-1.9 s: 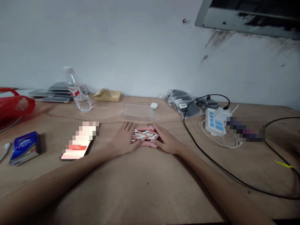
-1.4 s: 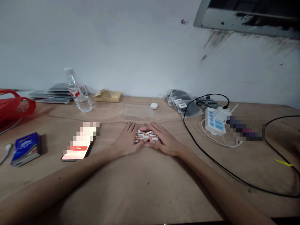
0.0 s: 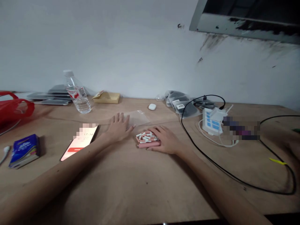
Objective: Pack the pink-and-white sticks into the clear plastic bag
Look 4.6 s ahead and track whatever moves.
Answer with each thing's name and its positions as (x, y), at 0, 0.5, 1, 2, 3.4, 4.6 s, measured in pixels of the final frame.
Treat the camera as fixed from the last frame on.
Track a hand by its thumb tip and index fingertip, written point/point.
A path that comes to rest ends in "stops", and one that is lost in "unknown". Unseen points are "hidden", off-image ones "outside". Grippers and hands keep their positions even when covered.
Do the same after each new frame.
bundle of pink-and-white sticks (beaded jump rope): (148, 139) (160, 128) (160, 128) (152, 131) hidden (141, 134)
clear plastic bag: (133, 119) (135, 129) (136, 131) stops
left hand: (134, 126)/(129, 116) (136, 133)/(132, 121) (137, 140)/(135, 120) (137, 144)/(135, 124) (136, 145)/(135, 125) (135, 145)/(137, 124)
right hand: (148, 149)/(147, 131) (157, 135)/(158, 122) (158, 136)/(158, 124) (156, 130)/(151, 123) unknown

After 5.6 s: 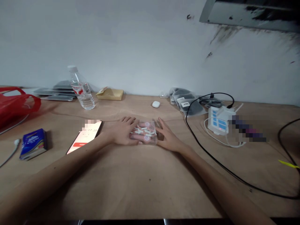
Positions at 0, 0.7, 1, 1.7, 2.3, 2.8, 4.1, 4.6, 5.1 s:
clear plastic bag: (141, 133) (140, 132) (140, 131) (141, 129) (141, 129) (146, 129) stops
left hand: (140, 144)/(141, 123) (139, 142)/(139, 122) (141, 141)/(139, 123) (143, 139)/(139, 122) (136, 127)/(137, 124) (139, 129)/(135, 120) (137, 131)/(135, 125) (137, 130)/(136, 125) (140, 135)/(136, 123)
right hand: (151, 142)/(149, 125) (157, 132)/(154, 124) (158, 131)/(152, 124) (149, 139)/(151, 121) (158, 126)/(158, 118) (156, 131)/(155, 122) (157, 132)/(155, 125) stops

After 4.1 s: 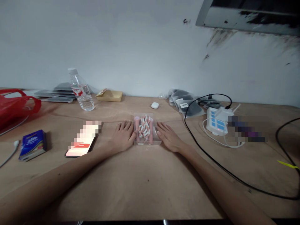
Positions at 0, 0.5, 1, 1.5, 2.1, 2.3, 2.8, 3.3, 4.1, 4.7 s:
bundle of pink-and-white sticks (beaded jump rope): (144, 129) (144, 129) (144, 129) (144, 133) (141, 128) (141, 128) (142, 128) (143, 132) (144, 133) (151, 131)
clear plastic bag: (145, 131) (145, 131) (145, 131) (144, 134) (140, 127) (140, 127) (141, 128) (142, 132) stops
left hand: (135, 132)/(134, 126) (135, 131)/(135, 126) (139, 135)/(135, 124) (138, 136)/(140, 129) (143, 133)/(141, 122) (145, 137)/(142, 120) (146, 137)/(141, 120) (144, 141)/(144, 122) (143, 143)/(145, 125) (140, 141)/(142, 122)
right hand: (156, 133)/(154, 126) (157, 133)/(153, 124) (157, 133)/(153, 126) (159, 128)/(161, 117) (154, 135)/(152, 132) (157, 132)/(153, 128) (156, 132)/(152, 124) (156, 136)/(151, 126) (156, 132)/(154, 133) (166, 127)/(162, 122)

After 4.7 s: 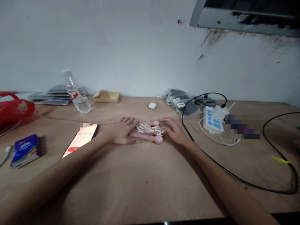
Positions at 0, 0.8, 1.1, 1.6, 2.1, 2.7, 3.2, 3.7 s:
bundle of pink-and-white sticks (beaded jump rope): (149, 132) (146, 131) (153, 129) (156, 130) (160, 129) (143, 132) stops
clear plastic bag: (140, 133) (140, 133) (138, 131) (136, 131) (127, 116) (130, 111) stops
left hand: (138, 142)/(140, 123) (139, 144)/(141, 124) (139, 142)/(139, 121) (138, 139)/(143, 129) (129, 124)/(130, 125) (144, 137)/(145, 124) (135, 139)/(139, 128) (140, 142)/(139, 126)
right hand: (163, 127)/(160, 122) (153, 138)/(149, 124) (157, 135)/(154, 125) (155, 138)/(154, 125) (162, 135)/(163, 127) (142, 136)/(140, 125) (149, 132)/(146, 121) (149, 135)/(146, 123)

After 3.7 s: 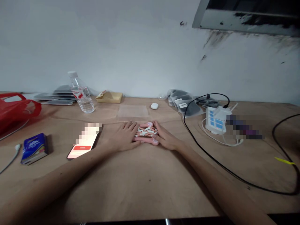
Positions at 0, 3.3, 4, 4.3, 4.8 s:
left hand: (143, 141)/(141, 126) (150, 136)/(155, 135) (150, 136)/(157, 133) stops
right hand: (152, 135)/(149, 123) (143, 111)/(130, 112) (147, 103)/(131, 113) stops

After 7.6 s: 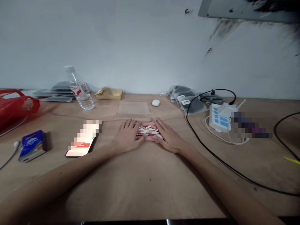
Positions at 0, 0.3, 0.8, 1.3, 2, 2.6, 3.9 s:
bundle of pink-and-white sticks (beaded jump rope): (149, 131) (148, 132) (149, 131) (150, 132) (150, 134) (160, 128) (161, 129)
clear plastic bag: (133, 108) (133, 108) (133, 108) (133, 108) (137, 114) (132, 118) (132, 126)
left hand: (144, 135)/(142, 125) (144, 135)/(142, 125) (146, 135)/(143, 124) (147, 129)/(141, 117) (136, 118)/(134, 111) (137, 122)/(127, 115) (143, 136)/(139, 119)
right hand: (153, 137)/(153, 119) (154, 136)/(155, 120) (156, 133)/(155, 119) (149, 141)/(144, 125) (150, 145)/(147, 124) (161, 133)/(160, 123) (160, 132)/(154, 121)

